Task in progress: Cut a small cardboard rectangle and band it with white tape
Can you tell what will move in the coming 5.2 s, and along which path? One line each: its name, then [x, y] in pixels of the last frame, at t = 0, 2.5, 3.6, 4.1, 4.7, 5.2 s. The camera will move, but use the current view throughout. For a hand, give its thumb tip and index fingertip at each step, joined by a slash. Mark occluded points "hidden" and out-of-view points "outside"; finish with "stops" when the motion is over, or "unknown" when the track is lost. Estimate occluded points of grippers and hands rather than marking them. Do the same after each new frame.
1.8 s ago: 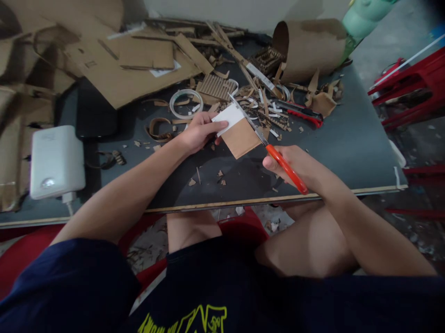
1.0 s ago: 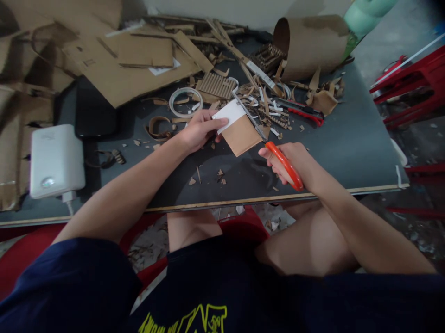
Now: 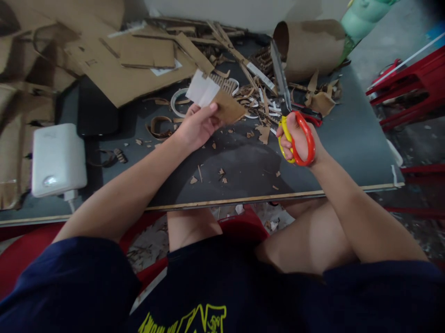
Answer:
scissors with red and yellow handles: [289, 111] [272, 140] [272, 138] [269, 141] [271, 126] [262, 131]
small brown and white cardboard rectangle: [216, 99] [217, 102] [225, 109] [226, 114] [220, 123] [219, 124]
left hand: [218, 103]/[216, 104] [216, 100]/[199, 116] [219, 109]/[202, 120] [221, 114]/[204, 120] [217, 115]/[202, 117] [207, 99]/[215, 102]
right hand: [285, 108]/[279, 136] [265, 146]/[270, 161] [270, 143]/[273, 164] [259, 147]/[272, 166] [254, 152]/[280, 137] [258, 147]/[279, 127]

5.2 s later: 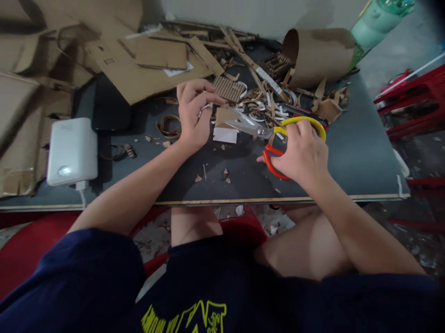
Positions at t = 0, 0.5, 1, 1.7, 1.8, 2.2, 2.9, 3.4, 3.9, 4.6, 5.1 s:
scissors with red and yellow handles: [267, 134] [264, 136] [263, 136] [263, 136] [263, 136] [260, 141] [257, 143] [263, 136] [268, 127] [265, 131] [264, 133]
left hand: [216, 102]/[223, 105] [236, 128]/[233, 123] [237, 123]/[233, 125] [237, 125]/[237, 123] [237, 125]/[237, 123] [237, 129]/[236, 125] [239, 131]/[236, 129] [219, 103]/[221, 107] [236, 119]/[232, 113] [232, 122]/[230, 125] [231, 124]/[221, 130]
right hand: [263, 150]/[284, 131] [260, 153]/[278, 133] [259, 154]/[277, 133] [259, 154]/[277, 132] [258, 154]/[277, 133] [259, 155]/[272, 137] [260, 158]/[270, 140] [262, 151]/[273, 134] [274, 137]/[284, 121] [271, 139]/[278, 124] [270, 142]/[277, 124]

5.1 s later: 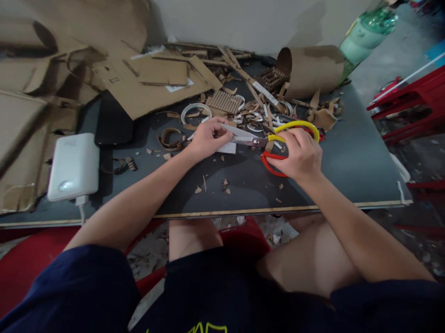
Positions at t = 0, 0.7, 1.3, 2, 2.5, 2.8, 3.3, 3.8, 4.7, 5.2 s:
scissors with red and yellow handles: [262, 142] [273, 138] [293, 129] [303, 120] [300, 129] [297, 142] [273, 153] [268, 152] [277, 139] [284, 136]
small brown and white cardboard rectangle: [227, 143] [225, 137] [225, 137] [225, 137] [225, 138] [223, 112] [231, 119] [225, 122] [226, 118] [236, 145]
left hand: [230, 135]/[220, 141] [218, 115]/[214, 129] [208, 106]/[207, 114] [226, 123]/[220, 115] [225, 157]/[230, 118] [237, 140]/[203, 85] [246, 143]/[219, 102] [245, 142]/[212, 99] [242, 138]/[214, 102] [243, 151]/[231, 118]
right hand: [268, 151]/[275, 134] [271, 149]/[279, 131] [290, 138]/[302, 129] [301, 133]/[315, 118] unknown

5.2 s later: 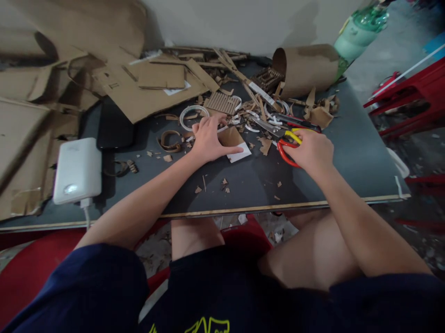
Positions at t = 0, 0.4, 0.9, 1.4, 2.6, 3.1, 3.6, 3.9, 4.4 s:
small brown and white cardboard rectangle: [234, 144] [234, 145] [243, 151] stops
roll of white tape: [194, 117] [194, 117] [194, 117] [195, 118] [195, 117] [204, 103] [220, 107] [223, 122] [208, 106]
left hand: [241, 150]/[228, 119] [234, 155]/[234, 126] [218, 125]/[215, 126] [206, 117]/[202, 118] [205, 127]/[203, 127] [208, 113]/[205, 112] [214, 119]/[214, 113] [224, 130]/[220, 124] [222, 131]/[213, 130]
right hand: [284, 145]/[291, 137] [268, 145]/[270, 140] [254, 158]/[255, 137] [255, 155]/[257, 136] unknown

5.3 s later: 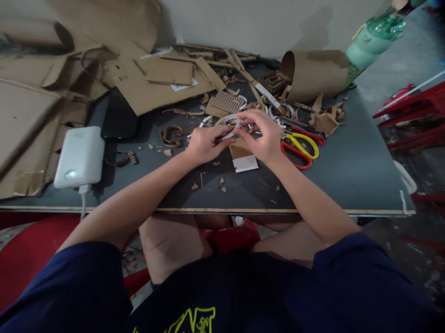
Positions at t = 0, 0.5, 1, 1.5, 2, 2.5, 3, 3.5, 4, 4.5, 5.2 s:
roll of white tape: [228, 127] [220, 116] [221, 121] [223, 121] [223, 113] [221, 116] [221, 117] [223, 120] [220, 118] [217, 123] [217, 131]
left hand: [235, 140]/[233, 130] [231, 135]/[230, 129] [234, 137]/[234, 128] [234, 140]/[238, 125] [234, 135]/[237, 122] [230, 132]/[233, 122] [230, 133]/[233, 124] [229, 136]/[232, 128] [227, 133]/[230, 125] [226, 132]/[224, 132] [228, 134]/[216, 140]
right hand: [235, 130]/[234, 118] [234, 130]/[244, 107] [237, 130]/[243, 106] [242, 127]/[242, 109] [237, 130]/[238, 118] [238, 128]/[238, 116] [239, 131]/[238, 125] [237, 134]/[237, 113] [237, 127]/[233, 122] [242, 122]/[245, 127] [246, 130]/[248, 139]

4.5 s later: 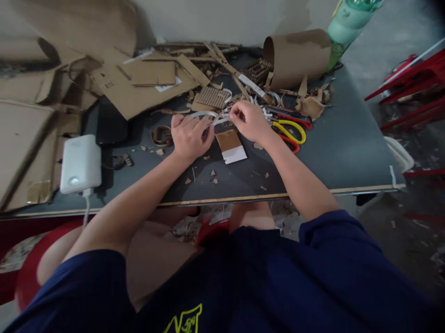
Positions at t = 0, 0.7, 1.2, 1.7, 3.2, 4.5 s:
roll of white tape: [202, 118] [204, 126] [207, 115] [208, 116] [188, 117] [188, 117]
strip of white tape: [222, 120] [225, 129] [224, 126] [223, 123] [220, 117] [225, 112]
left hand: [212, 126]/[210, 126] [215, 128]/[205, 136] [219, 124]/[213, 123] [222, 127]/[216, 127] [219, 119]/[218, 126] [215, 121]/[215, 115]
right hand: [228, 115]/[231, 120] [233, 123]/[236, 131] [221, 123]/[214, 116] [224, 124]/[225, 128] [224, 118]/[221, 115] [234, 104]/[236, 111]

